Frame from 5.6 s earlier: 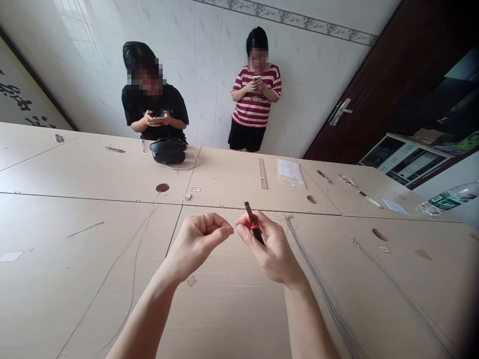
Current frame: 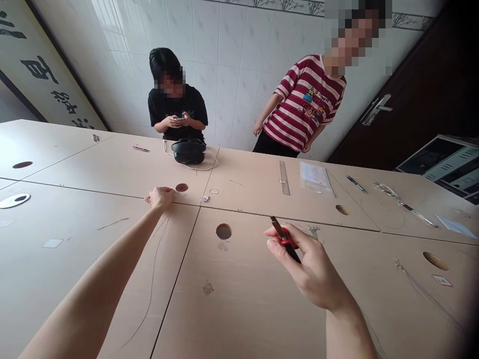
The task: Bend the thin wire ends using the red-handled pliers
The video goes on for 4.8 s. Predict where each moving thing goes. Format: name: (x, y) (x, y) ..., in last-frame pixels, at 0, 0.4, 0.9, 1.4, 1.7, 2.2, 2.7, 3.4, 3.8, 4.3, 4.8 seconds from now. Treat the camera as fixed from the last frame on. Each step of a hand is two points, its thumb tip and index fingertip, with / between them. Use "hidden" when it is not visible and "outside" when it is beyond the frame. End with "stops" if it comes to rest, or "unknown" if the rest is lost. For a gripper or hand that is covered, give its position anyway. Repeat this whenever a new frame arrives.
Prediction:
red-handled pliers: (284, 238) (281, 240) (285, 239) (338, 229) (452, 258) (437, 339) (336, 260) hidden hidden (329, 257) (325, 235)
thin wire: (153, 234) (119, 266) (119, 272) (113, 279) stops
thin wire: hidden hidden hidden (352, 347) (352, 347) (352, 347) outside outside outside outside outside
left hand: (175, 193)/(169, 191) (182, 198)/(180, 189) (182, 205)/(177, 197) (172, 192)/(167, 185) (179, 184)/(181, 172) (324, 280)/(322, 259) (315, 286)/(316, 263) (299, 339)/(307, 303) (288, 352)/(294, 323) (309, 292)/(310, 303) (298, 274)/(295, 286)
right hand: (270, 239)/(271, 245) (269, 241)/(268, 245) (272, 241)/(271, 245) (316, 229)/(311, 228) (411, 256)/(403, 251) (424, 334)/(413, 331) (339, 266)/(337, 263) unknown

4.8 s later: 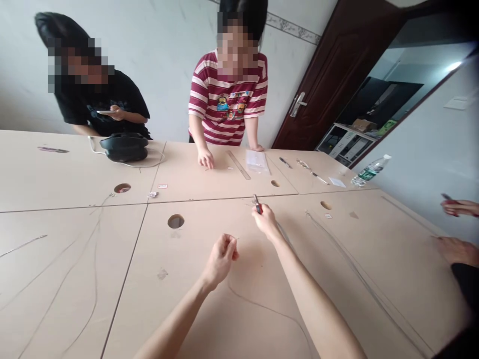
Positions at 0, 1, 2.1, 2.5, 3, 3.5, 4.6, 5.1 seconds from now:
red-handled pliers: (258, 205) (209, 209) (215, 216) (214, 217) (213, 219) (211, 219) (206, 199) (208, 200)
thin wire: (241, 296) (182, 276) (179, 278) (178, 281) (178, 283) (178, 283) (179, 258) (181, 260)
left hand: (235, 238)/(234, 248) (189, 211)/(187, 227) (192, 219)/(194, 229) (193, 222)/(194, 234) (192, 221)/(193, 235) (191, 222)/(192, 236) (188, 204)/(190, 213) (190, 208)/(190, 219)
right hand: (249, 208)/(251, 205) (195, 213)/(195, 218) (202, 218)/(205, 225) (201, 220)/(205, 229) (199, 221)/(204, 230) (198, 221)/(203, 231) (195, 203)/(200, 210) (196, 203)/(200, 211)

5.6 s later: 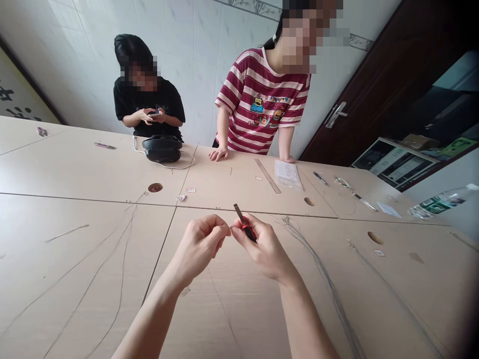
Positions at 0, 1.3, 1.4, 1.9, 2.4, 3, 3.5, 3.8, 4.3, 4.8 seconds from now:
red-handled pliers: (245, 223) (241, 229) (240, 230) (246, 226) (249, 225) (261, 224) (253, 231) (255, 233) (282, 235) (259, 244)
thin wire: (217, 291) (217, 297) (217, 298) (216, 297) (214, 292) (217, 225) (163, 234) (168, 250) (202, 271) (200, 290)
left hand: (224, 229)/(223, 242) (225, 234)/(222, 246) (224, 235)/(221, 246) (220, 232)/(220, 244) (225, 220)/(229, 235) (166, 233)/(135, 262) unknown
right hand: (232, 228)/(236, 236) (232, 231)/(237, 238) (232, 231)/(236, 238) (232, 229)/(234, 235) (236, 229)/(241, 237) (248, 228)/(255, 238) (240, 236)/(248, 244) (242, 237)/(251, 247) (265, 238)/(276, 251) (244, 246)/(253, 255)

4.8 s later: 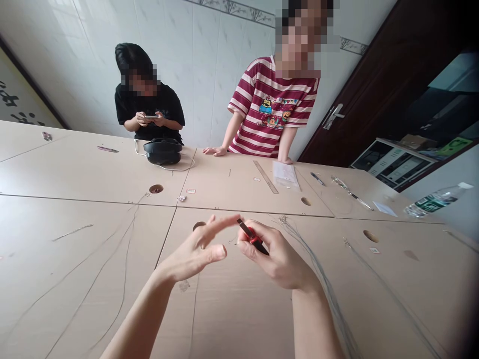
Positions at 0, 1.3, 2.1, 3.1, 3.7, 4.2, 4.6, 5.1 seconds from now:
red-handled pliers: (253, 238) (257, 243) (277, 222) (260, 227) (256, 232) (251, 236) stops
thin wire: (199, 279) (217, 243) (250, 232) (238, 232) (237, 231) (235, 238) stops
left hand: (230, 245)/(241, 223) (214, 208)/(230, 215) (249, 264)/(248, 301) (158, 235)/(172, 268) (228, 224)/(236, 228) (230, 235)/(231, 246) (233, 233)/(231, 245) (230, 230)/(228, 243)
right hand: (239, 240)/(247, 248) (242, 247)/(251, 255) (262, 223)/(267, 234) (248, 230)/(254, 240) (243, 232)/(247, 240) (238, 235)/(246, 245) stops

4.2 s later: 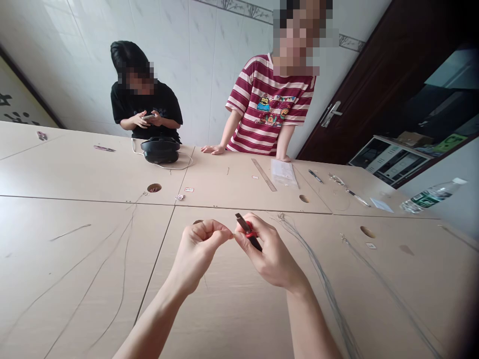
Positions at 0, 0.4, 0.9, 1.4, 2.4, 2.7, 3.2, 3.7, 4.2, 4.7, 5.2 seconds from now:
red-handled pliers: (249, 232) (249, 230) (248, 229) (246, 226) (225, 228) (224, 228) (225, 228) (230, 225) (234, 224) stops
thin wire: (233, 235) (233, 234) (233, 232) (209, 276) (213, 272) (214, 273) (213, 270) (210, 274) (226, 223) stops
left hand: (228, 232)/(228, 243) (230, 231)/(228, 241) (228, 227)/(226, 240) (220, 223)/(215, 233) (213, 219)/(205, 234) (214, 218)/(205, 235) (214, 217)/(207, 234) (220, 218)/(219, 230) (224, 222)/(230, 228) (219, 225)/(227, 230) (218, 224)/(227, 231)
right hand: (236, 232)/(243, 242) (237, 231)/(243, 239) (237, 230)/(242, 239) (240, 230)/(238, 230) (231, 239)/(225, 234) (232, 237)/(225, 233) (233, 237)/(226, 238) (236, 232)/(230, 234) (237, 229)/(233, 231) stops

